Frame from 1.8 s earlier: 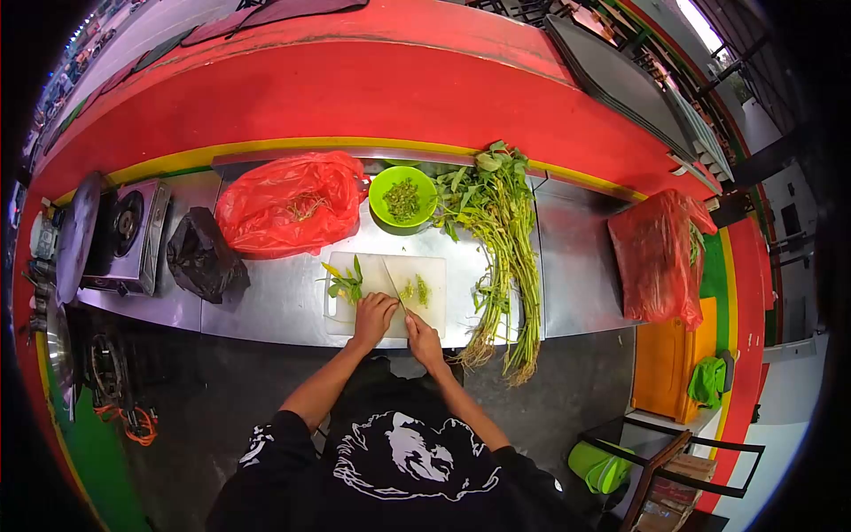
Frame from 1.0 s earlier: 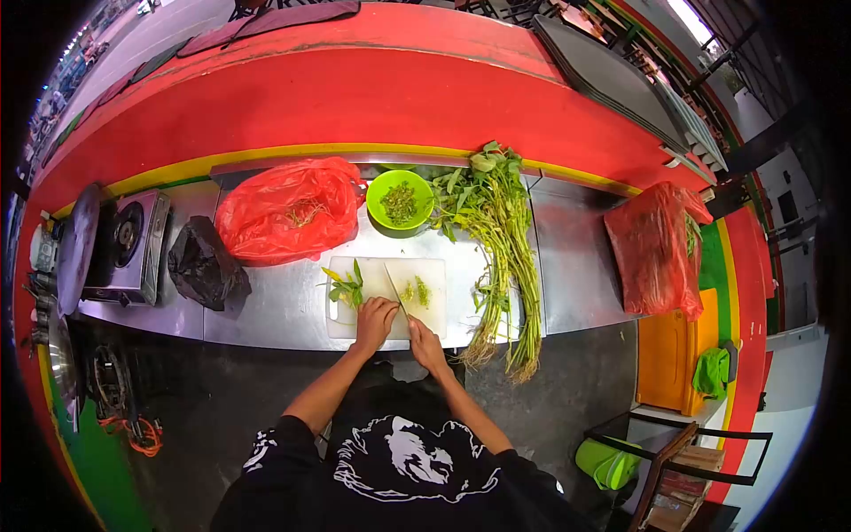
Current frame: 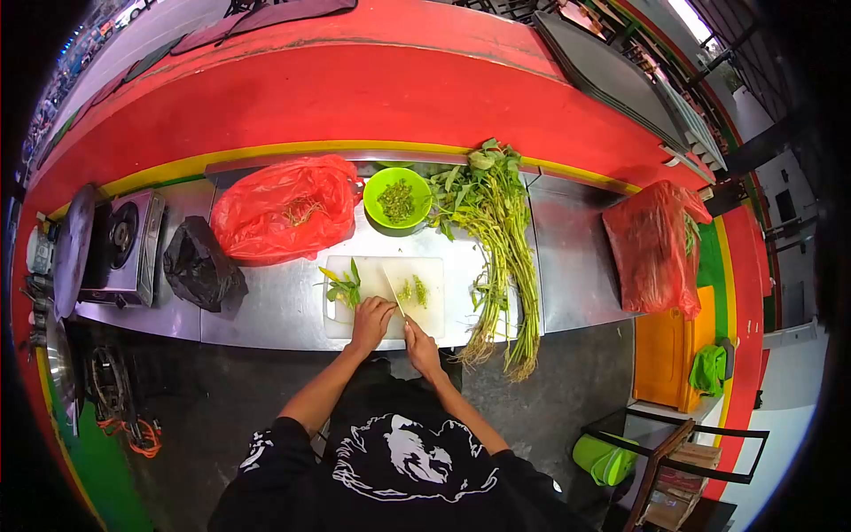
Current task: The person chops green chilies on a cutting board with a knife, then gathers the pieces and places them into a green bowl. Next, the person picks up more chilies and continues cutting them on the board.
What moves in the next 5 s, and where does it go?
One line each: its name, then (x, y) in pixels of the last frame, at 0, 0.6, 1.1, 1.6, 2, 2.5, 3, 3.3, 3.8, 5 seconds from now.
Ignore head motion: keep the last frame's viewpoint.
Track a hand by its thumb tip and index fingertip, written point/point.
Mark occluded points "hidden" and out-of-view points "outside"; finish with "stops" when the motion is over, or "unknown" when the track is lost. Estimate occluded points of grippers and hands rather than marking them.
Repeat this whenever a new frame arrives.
kitchen knife: (394, 293) (394, 295) (399, 306) (399, 312) (398, 312) (404, 322) (406, 331) (406, 331) (398, 317) (396, 314)
left hand: (393, 309)/(395, 301) (392, 313)/(395, 302) (391, 322)/(396, 310) (392, 331)/(396, 318) stops
right hand: (407, 323)/(405, 313) (407, 326)/(407, 314) (408, 336)/(407, 324) (409, 344)/(408, 331) (412, 347)/(412, 335) (424, 357)/(421, 340) (423, 358)/(420, 342) (425, 359)/(421, 343) (415, 347)/(413, 332) (413, 347)/(412, 332)

